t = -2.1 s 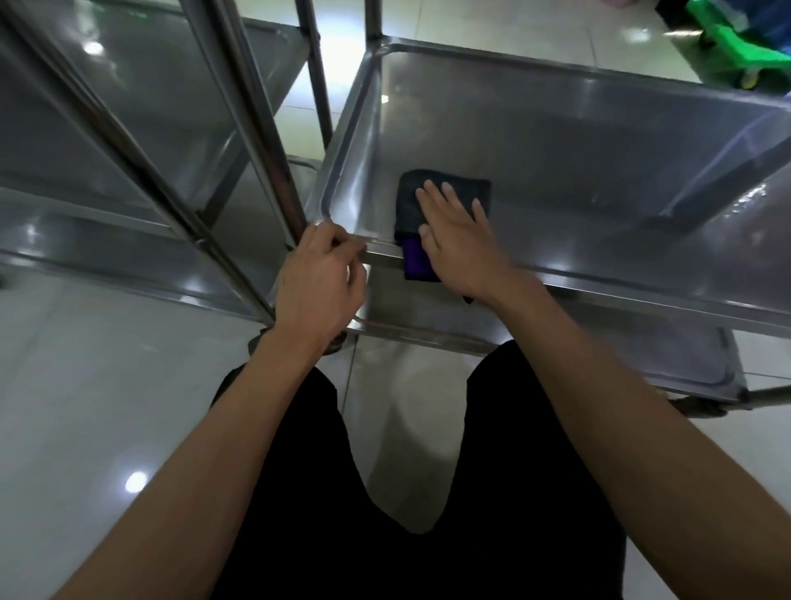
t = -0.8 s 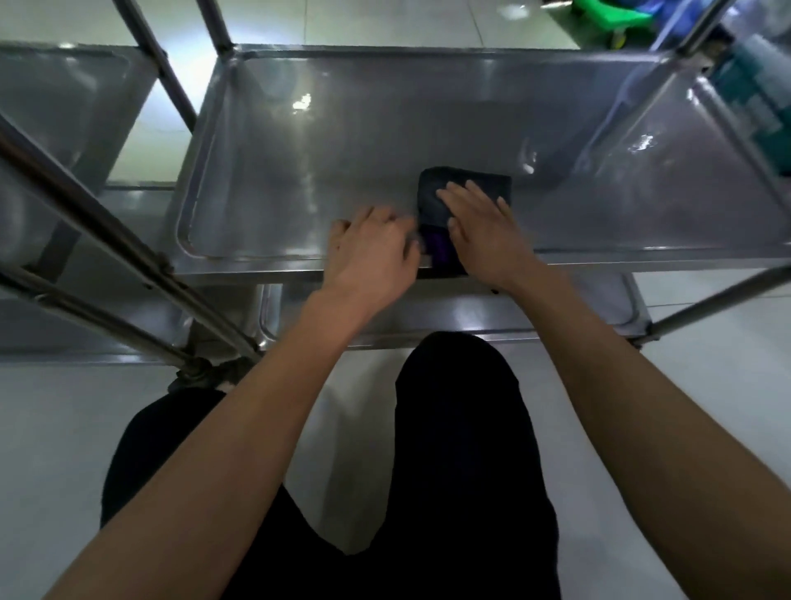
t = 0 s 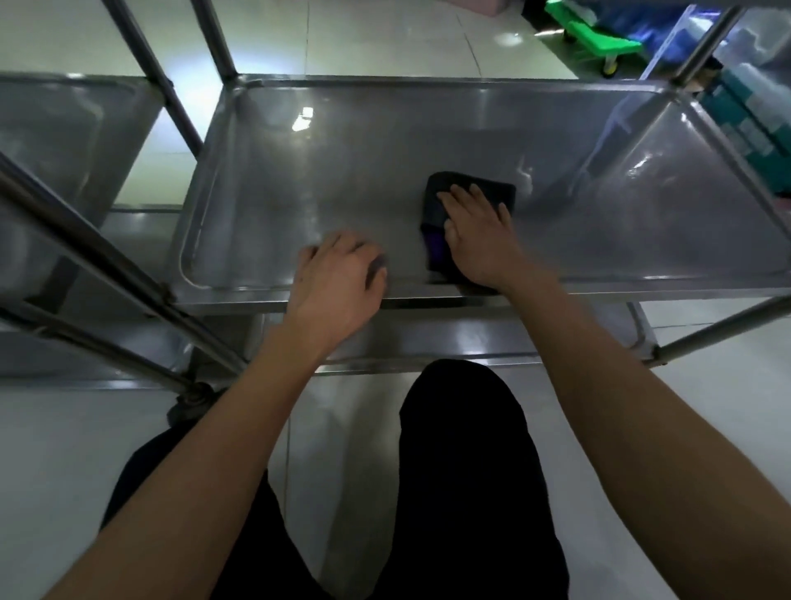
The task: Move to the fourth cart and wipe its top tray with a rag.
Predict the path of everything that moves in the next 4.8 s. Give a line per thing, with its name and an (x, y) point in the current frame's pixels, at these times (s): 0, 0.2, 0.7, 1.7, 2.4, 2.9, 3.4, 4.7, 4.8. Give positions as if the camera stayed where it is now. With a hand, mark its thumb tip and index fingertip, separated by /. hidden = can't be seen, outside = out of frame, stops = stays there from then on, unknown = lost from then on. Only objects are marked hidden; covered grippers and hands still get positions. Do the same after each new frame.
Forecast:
dark grey and purple rag: (467, 226) (393, 217) (252, 206) (494, 192) (399, 177) (252, 187) (331, 227) (465, 239) (466, 238)
left hand: (379, 268)/(376, 256) (293, 263)/(285, 254) (240, 270)/(231, 279) (421, 234)/(407, 229) (302, 224)/(292, 216) (247, 262)/(239, 270) (277, 266)/(275, 269) (434, 278)/(432, 277) (433, 276)/(431, 275)
right hand: (450, 222)/(444, 193) (375, 218)/(366, 188) (232, 212)/(215, 182) (481, 184)/(476, 162) (381, 172)/(376, 149) (231, 186)/(217, 165) (315, 226)/(300, 197) (466, 244)/(459, 225) (464, 241)/(457, 226)

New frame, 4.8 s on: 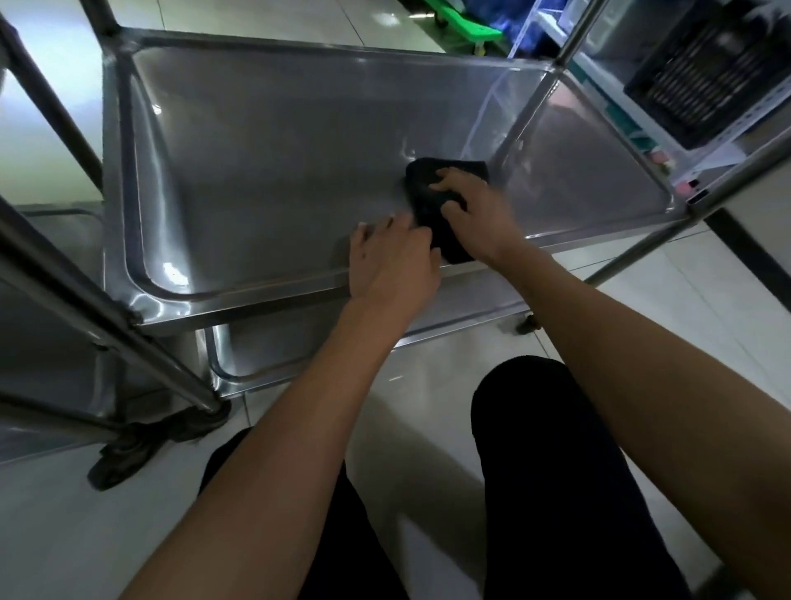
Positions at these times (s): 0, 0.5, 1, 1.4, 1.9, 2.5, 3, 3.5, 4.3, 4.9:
dark grey and purple rag: (446, 204) (455, 204) (549, 192) (611, 184) (644, 182) (595, 177) (462, 163) (528, 160) (635, 153) (579, 144)
left hand: (432, 243)/(423, 243) (429, 247)/(423, 247) (546, 215)/(529, 218) (616, 201)/(597, 205) (607, 206)/(592, 210) (551, 198)/(533, 188) (473, 198)/(459, 201) (528, 184)/(515, 188) (608, 180)/(594, 181) (555, 173)/(540, 167)
right hand: (448, 206)/(434, 194) (442, 198)/(431, 169) (542, 183)/(525, 160) (608, 176)/(593, 156) (639, 171)/(626, 154) (585, 165)/(573, 145) (448, 156)/(429, 134) (519, 149)/(505, 128) (629, 138)/(619, 125) (571, 132)/(560, 117)

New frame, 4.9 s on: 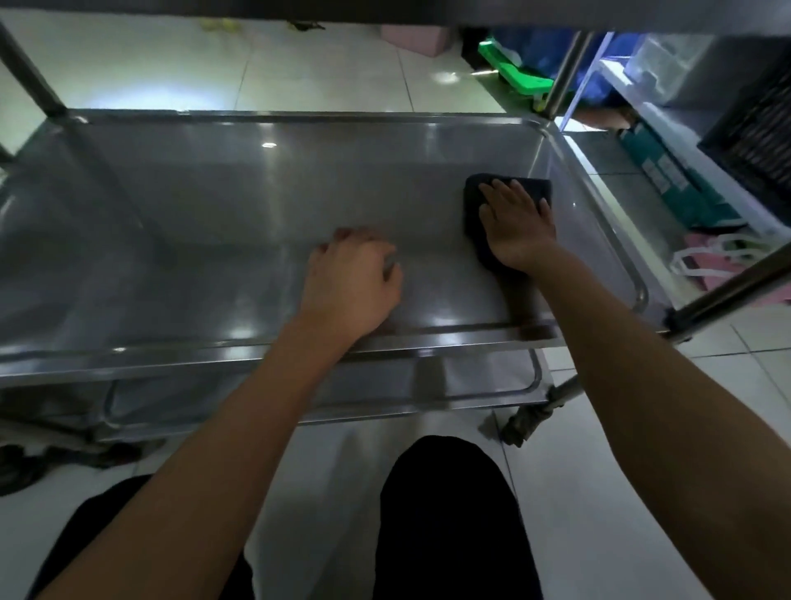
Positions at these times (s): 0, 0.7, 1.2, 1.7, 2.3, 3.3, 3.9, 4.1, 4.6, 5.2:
dark grey and purple rag: (507, 221) (307, 216) (457, 214) (546, 220) (575, 309) (511, 295) (498, 291) (494, 296) (476, 314) (416, 372)
left hand: (394, 263)/(391, 252) (282, 279)/(289, 271) (408, 271)/(400, 261) (468, 279)/(454, 281) (455, 275)/(454, 272) (400, 355)/(394, 321) (443, 310)/(430, 283) (428, 319)/(426, 292) (406, 377)/(417, 363) (366, 395)/(368, 392)
right hand: (485, 206)/(485, 187) (282, 209)/(278, 188) (437, 197)/(439, 177) (527, 202)/(526, 184) (552, 302)/(553, 269) (488, 286)/(491, 256) (472, 292)/(481, 256) (467, 300)/(481, 261) (466, 327)/(470, 294) (424, 388)/(410, 368)

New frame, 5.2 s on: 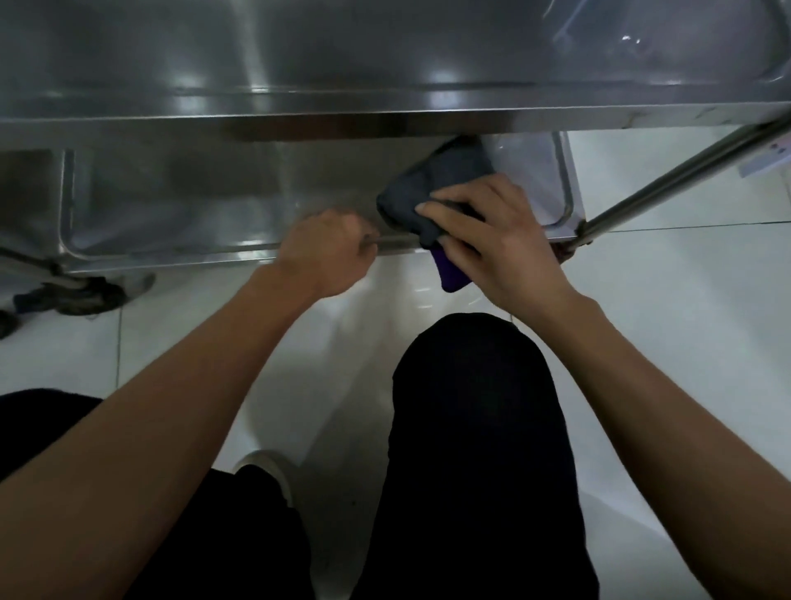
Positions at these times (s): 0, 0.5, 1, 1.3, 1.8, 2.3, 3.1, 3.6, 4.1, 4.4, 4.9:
dark grey and purple rag: (439, 207) (335, 210) (288, 223) (264, 219) (157, 223) (146, 218) (366, 197) (276, 174) (130, 178) (102, 173) (271, 155)
left hand: (371, 241)/(372, 238) (259, 247)/(266, 232) (196, 280)/(190, 244) (183, 285)/(164, 241) (114, 298)/(93, 269) (115, 291)/(98, 266) (280, 238)/(278, 222) (186, 232)/(179, 215) (111, 249)/(106, 240) (109, 253)/(101, 247) (205, 233)/(204, 218)
right hand: (449, 228)/(432, 201) (329, 200)/(316, 192) (280, 239)/(273, 204) (251, 237)/(241, 204) (138, 242)/(134, 202) (136, 239)/(122, 198) (353, 205)/(358, 173) (262, 187)/(259, 151) (116, 192)/(101, 156) (88, 185)/(72, 151) (259, 166)/(254, 132)

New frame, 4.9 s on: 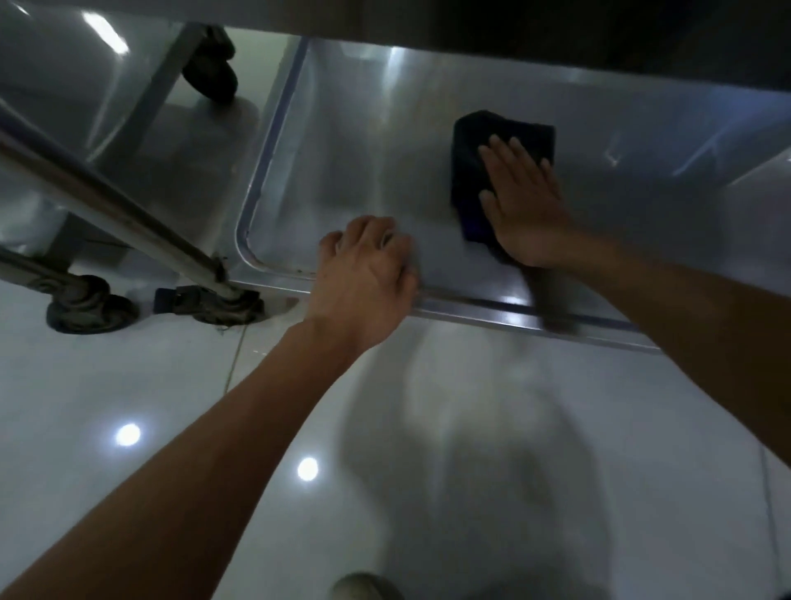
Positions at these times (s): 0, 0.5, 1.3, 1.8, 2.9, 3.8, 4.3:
dark grey and purple rag: (502, 181) (622, 247) outside outside (627, 222) outside (752, 211)
left hand: (406, 267)/(404, 245) (562, 328)/(546, 289) (732, 345)/(735, 316) (771, 372)/(765, 357) (586, 301)/(578, 263) (769, 311)/(750, 283) (673, 284)/(667, 255)
right hand: (486, 191)/(485, 148) (604, 267)/(604, 218) (787, 338)/(788, 284) outside (618, 242)/(613, 191) outside (739, 219)/(734, 173)

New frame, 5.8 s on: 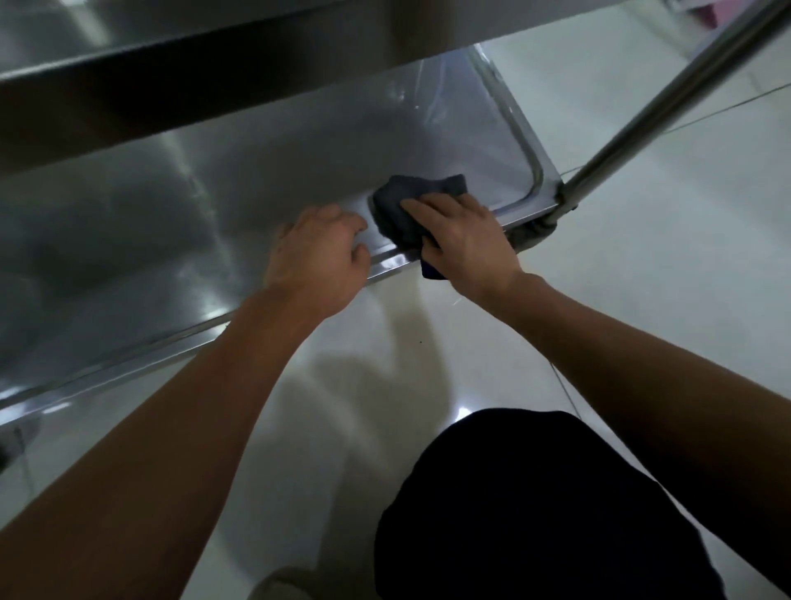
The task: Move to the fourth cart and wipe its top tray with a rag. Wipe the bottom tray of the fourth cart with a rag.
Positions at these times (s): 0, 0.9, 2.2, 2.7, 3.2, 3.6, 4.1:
dark grey and purple rag: (420, 220) outside hidden hidden hidden hidden hidden
left hand: (358, 242)/(355, 221) outside unknown
right hand: (424, 235)/(409, 197) outside unknown

